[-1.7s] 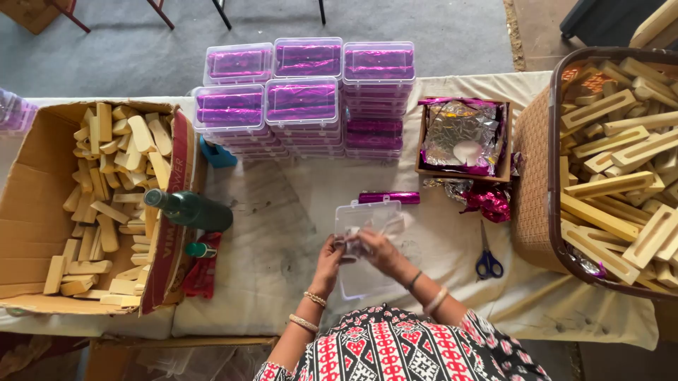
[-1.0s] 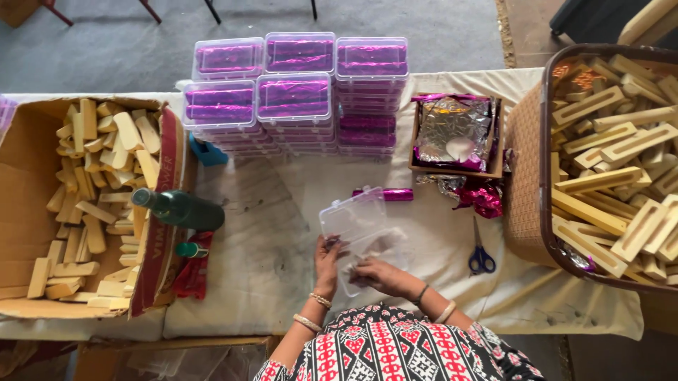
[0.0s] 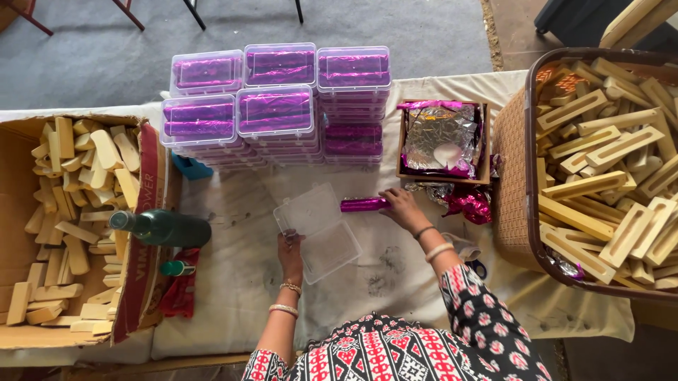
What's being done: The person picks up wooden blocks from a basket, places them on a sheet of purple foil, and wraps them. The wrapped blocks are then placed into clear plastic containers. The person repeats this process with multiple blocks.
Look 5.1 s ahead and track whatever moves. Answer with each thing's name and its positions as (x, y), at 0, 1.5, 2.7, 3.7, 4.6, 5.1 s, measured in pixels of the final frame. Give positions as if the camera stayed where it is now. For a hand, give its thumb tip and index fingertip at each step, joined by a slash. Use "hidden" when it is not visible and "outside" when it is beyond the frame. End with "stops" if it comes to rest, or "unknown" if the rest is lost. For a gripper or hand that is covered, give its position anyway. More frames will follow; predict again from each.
clear plastic hinged container: (317, 233) (330, 223) (325, 221) (327, 224) (309, 216) (288, 215)
purple foil-wrapped block: (367, 203) (328, 233) (324, 235) (328, 234) (316, 221) (316, 221)
left hand: (298, 237)/(295, 232) (308, 226)/(307, 220) (306, 227)/(305, 224) (308, 230)/(306, 226) (292, 226)/(289, 224) (282, 229)/(269, 225)
right hand: (381, 210)/(380, 193) (339, 236)/(335, 227) (336, 233)/(333, 229) (335, 240)/(337, 225) (411, 273)/(415, 256) (414, 275)/(417, 262)

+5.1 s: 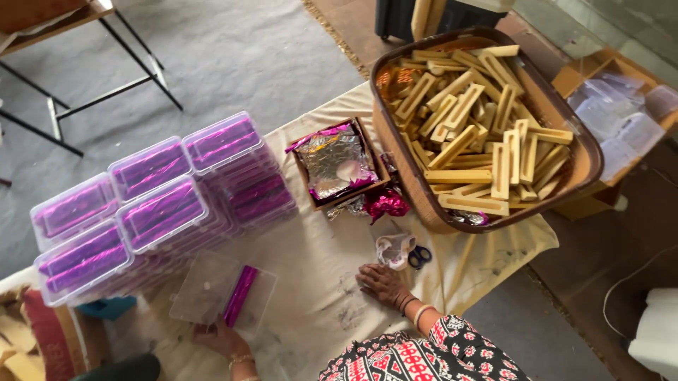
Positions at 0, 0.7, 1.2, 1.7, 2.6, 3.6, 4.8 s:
left hand: (219, 312)/(203, 315) (364, 225)/(365, 217) (445, 181)/(451, 166) (470, 172)/(446, 177) (456, 140)/(448, 131) (486, 148)/(461, 115) (393, 232)/(399, 206)
right hand: (361, 288)/(358, 275) (389, 266)/(386, 254) (400, 263)/(393, 255) (404, 262)/(398, 254) (405, 262)/(400, 253) (405, 263)/(401, 256) (395, 255)/(398, 248)

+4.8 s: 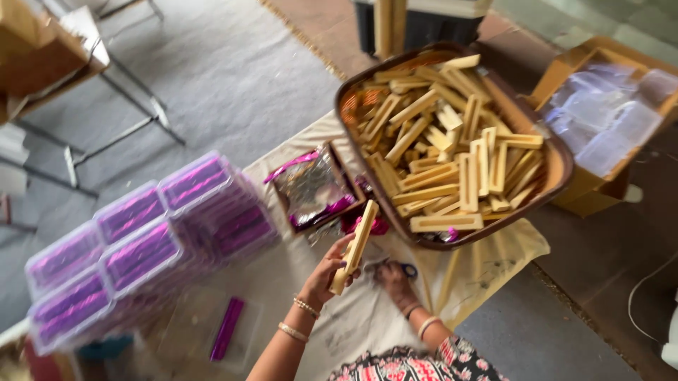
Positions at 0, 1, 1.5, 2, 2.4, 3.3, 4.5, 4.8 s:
white wiping cloth: (379, 269) (369, 251) (334, 261) (329, 287) (335, 312) (334, 281) (301, 314) (356, 281)
grooved wooden block: (345, 265) (313, 320) (321, 328) (302, 322) (305, 321) (315, 305) (336, 294) (326, 313)
grooved wooden block: (362, 235) (338, 294) (334, 300) (307, 291) (321, 296) (303, 315) (324, 290) (321, 300)
left hand: (345, 264)/(355, 234) (323, 329)/(326, 305) (334, 336)/(331, 301) (310, 329)/(303, 299) (319, 328)/(314, 302) (298, 319)/(299, 304) (335, 320)/(328, 309) (331, 333)/(325, 322)
right hand: (375, 276)/(377, 269) (357, 268)/(353, 263) (338, 285)/(336, 275) (321, 314)/(315, 304) (322, 328)/(330, 318) (343, 287)/(339, 280) (321, 319)/(313, 311) (364, 271)/(359, 267)

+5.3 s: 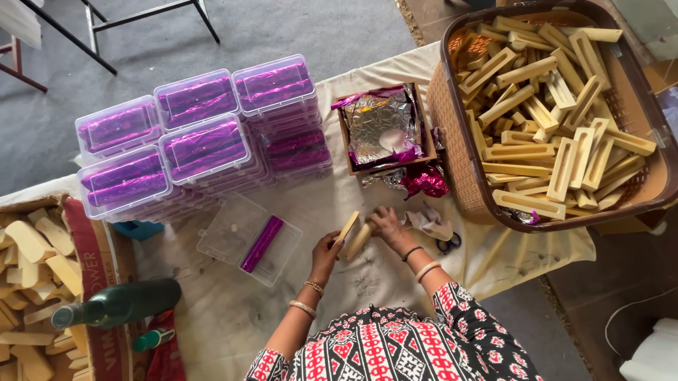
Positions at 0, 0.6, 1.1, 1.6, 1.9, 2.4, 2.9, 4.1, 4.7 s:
grooved wooden block: (358, 241) (362, 243) (362, 242) (368, 235) (365, 234) (364, 235) (366, 233) (364, 238) (399, 220)
grooved wooden block: (346, 229) (360, 239) (360, 238) (366, 230) (363, 229) (362, 230) (365, 227) (362, 234) (431, 179)
left hand: (343, 241)/(340, 232) (364, 259)/(360, 239) (352, 261)/(348, 242) (353, 247)/(349, 231) (350, 247)/(345, 225) (349, 247)/(342, 233) (347, 246)/(342, 232) (351, 250)/(343, 236) (405, 196)/(404, 189)
right hand: (372, 233)/(366, 217) (371, 238)/(366, 216) (370, 244)/(366, 222) (380, 237)/(380, 219) (376, 236)/(376, 217) (374, 235)/(377, 218) (382, 232)/(383, 215) (382, 235)/(379, 222) (415, 235)/(416, 223)

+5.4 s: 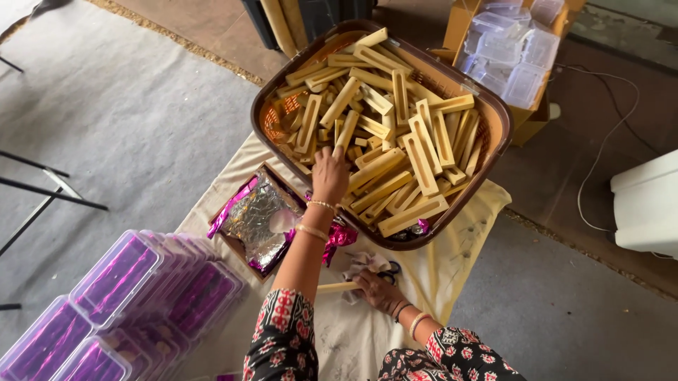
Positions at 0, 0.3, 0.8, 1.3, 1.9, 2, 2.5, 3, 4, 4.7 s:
grooved wooden block: (339, 287) (341, 288) (336, 286) (339, 286) (336, 285) (336, 286) (336, 288) (335, 290) (294, 333) (296, 332)
grooved wooden block: hidden hidden hidden hidden hidden hidden (329, 196) (303, 250) (296, 336) (298, 337)
left hand: (337, 162)/(340, 151) (339, 167)/(338, 149) (345, 165)/(346, 152) (340, 174)/(337, 165) (354, 189)/(348, 175) (344, 188)/(344, 180) (317, 187)/(313, 183) (269, 262)/(270, 252) (285, 347)/(271, 337) (282, 353)/(273, 341)
right hand: (357, 293)/(353, 279) (356, 293)/(354, 279) (356, 293)/(353, 278) (355, 293)/(352, 279) (356, 292)/(354, 279) (356, 292)/(354, 278) (356, 293)/(354, 281) (361, 294)/(352, 281) (311, 333)/(298, 319) (322, 325)/(308, 311)

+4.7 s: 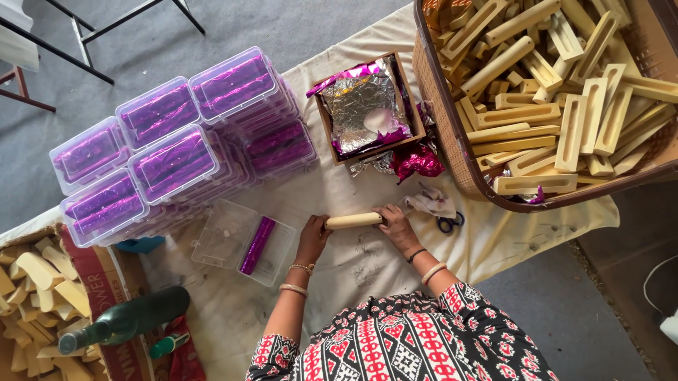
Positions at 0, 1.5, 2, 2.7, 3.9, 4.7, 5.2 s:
white wiping cloth: (431, 202) (405, 210) (349, 216) (370, 215) (355, 218) (397, 211) (398, 212)
grooved wooden block: (353, 220) (361, 234) (354, 232) (353, 236) (347, 233) (359, 232) (359, 229)
left hand: (332, 230)/(328, 216) (343, 242)/(339, 236) (342, 240)/(332, 230) (343, 243)/(332, 228) (342, 239)/(338, 226) stops
right hand: (378, 226)/(374, 208) (396, 212)/(397, 209) (349, 228)/(339, 217) (370, 218)/(366, 210) (371, 229)/(356, 222) (404, 218)/(397, 205) (373, 234)/(369, 212)

